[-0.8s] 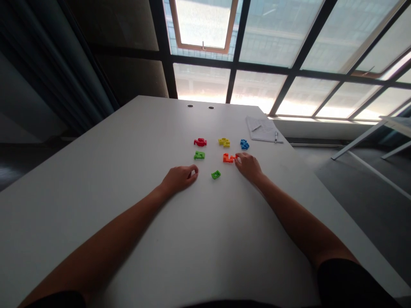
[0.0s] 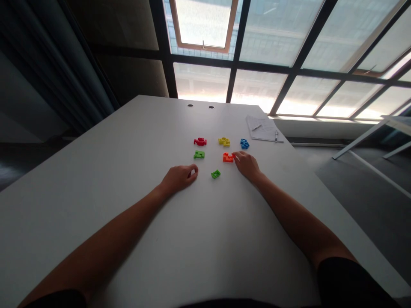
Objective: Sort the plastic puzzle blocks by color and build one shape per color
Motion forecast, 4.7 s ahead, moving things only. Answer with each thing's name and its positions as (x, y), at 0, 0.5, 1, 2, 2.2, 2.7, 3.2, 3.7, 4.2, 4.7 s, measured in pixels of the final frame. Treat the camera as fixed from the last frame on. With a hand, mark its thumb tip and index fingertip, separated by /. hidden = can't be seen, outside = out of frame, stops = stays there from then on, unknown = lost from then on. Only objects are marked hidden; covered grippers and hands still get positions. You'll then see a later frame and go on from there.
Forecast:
green puzzle block: (216, 174) (216, 174) (216, 174) (216, 174) (216, 174) (216, 174) (214, 176) (212, 176) (212, 173) (205, 167)
right hand: (235, 158)/(232, 154) (237, 156)/(232, 153) (238, 157)/(231, 153) (238, 158)/(230, 152) (238, 158)/(230, 151) (236, 157)/(230, 150) (215, 179)/(211, 176) (216, 174)/(212, 170) (215, 173)/(211, 171) (209, 177)/(202, 169)

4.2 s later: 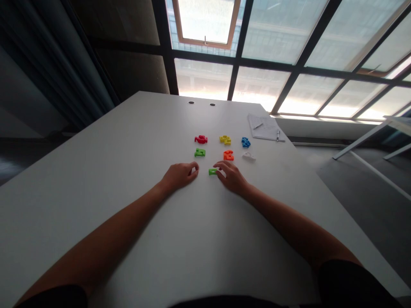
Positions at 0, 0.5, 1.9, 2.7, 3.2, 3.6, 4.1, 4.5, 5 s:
green puzzle block: (213, 171) (206, 165) (199, 156) stops
left hand: (197, 172)/(196, 172) (197, 171)/(196, 171) (196, 172)/(196, 172) (205, 207)/(206, 180) (205, 204)/(206, 179) (205, 206)/(207, 180) (205, 210)/(208, 182) (205, 207)/(207, 181) (204, 200)/(206, 182)
right hand: (216, 172)/(212, 169) (210, 175)/(203, 167) (228, 195)/(219, 189) (217, 221)/(214, 188) (216, 220)/(214, 188) stops

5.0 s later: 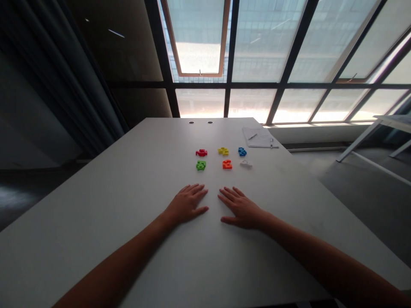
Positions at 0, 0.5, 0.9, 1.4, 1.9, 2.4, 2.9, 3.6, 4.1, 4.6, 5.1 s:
blue puzzle blocks: (242, 151) (242, 151) (242, 151) (242, 151) (243, 149) (226, 149) hidden hidden hidden hidden hidden
pile of multicolored puzzle blocks: hidden hidden hidden hidden hidden hidden (207, 163) (203, 164) (202, 164) (199, 166) (199, 166)
left hand: (207, 206)/(208, 191) (212, 163)/(208, 150) (214, 153)/(210, 148) (241, 153)/(236, 145) (260, 159)/(251, 150) (240, 158)/(234, 152) (221, 165)/(223, 160) (227, 171)/(228, 172) (222, 169)/(221, 163) (208, 163)/(214, 160) (213, 163)/(212, 154)

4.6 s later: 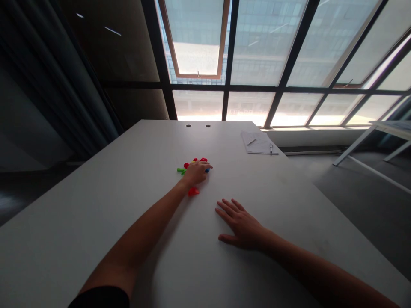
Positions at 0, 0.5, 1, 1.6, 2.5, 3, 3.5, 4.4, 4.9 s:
pile of multicolored puzzle blocks: (195, 174) (195, 174) (192, 178) (185, 174) (181, 180) (178, 182) (175, 179) (171, 178) (167, 178)
left hand: (205, 171)/(212, 167) (211, 170)/(209, 161) (212, 180)/(211, 175) (215, 172)/(210, 163) (196, 165)/(192, 155) (183, 168)/(186, 166) (202, 194)/(203, 180) (187, 170)/(187, 167) (192, 184)/(193, 173)

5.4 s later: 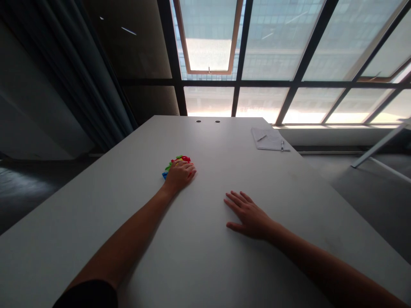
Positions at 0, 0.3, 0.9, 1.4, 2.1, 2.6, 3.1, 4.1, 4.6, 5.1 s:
pile of multicolored puzzle blocks: (177, 169) (178, 170) (178, 170) (178, 170) (178, 170) (178, 170) (178, 170) (178, 169) (180, 174) (214, 197)
left hand: (195, 171)/(195, 169) (211, 186)/(214, 180) (225, 214)/(224, 188) stops
right hand: (227, 226)/(223, 201) (233, 212)/(226, 202) (230, 210)/(232, 186) (230, 210)/(231, 186) (229, 215)/(230, 187) unknown

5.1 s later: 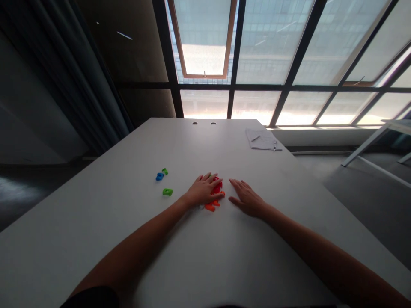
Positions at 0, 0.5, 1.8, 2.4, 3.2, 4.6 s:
pile of multicolored puzzle blocks: (210, 194) (213, 205) (215, 208) stops
green puzzle block: hidden (221, 185) (221, 185) (221, 172) (216, 172) (214, 174)
green puzzle block: hidden hidden (209, 191) (211, 189) (209, 171) (212, 170)
left hand: (224, 196)/(223, 180) (220, 195)/(221, 182) (202, 191)/(210, 185) (209, 184)/(212, 183) (208, 172)/(211, 168) (211, 195)/(213, 194)
right hand: (228, 198)/(227, 180) (231, 193)/(229, 180) (229, 194)/(224, 188) (224, 179)/(220, 172) (220, 176)/(215, 172) (221, 177)/(215, 170)

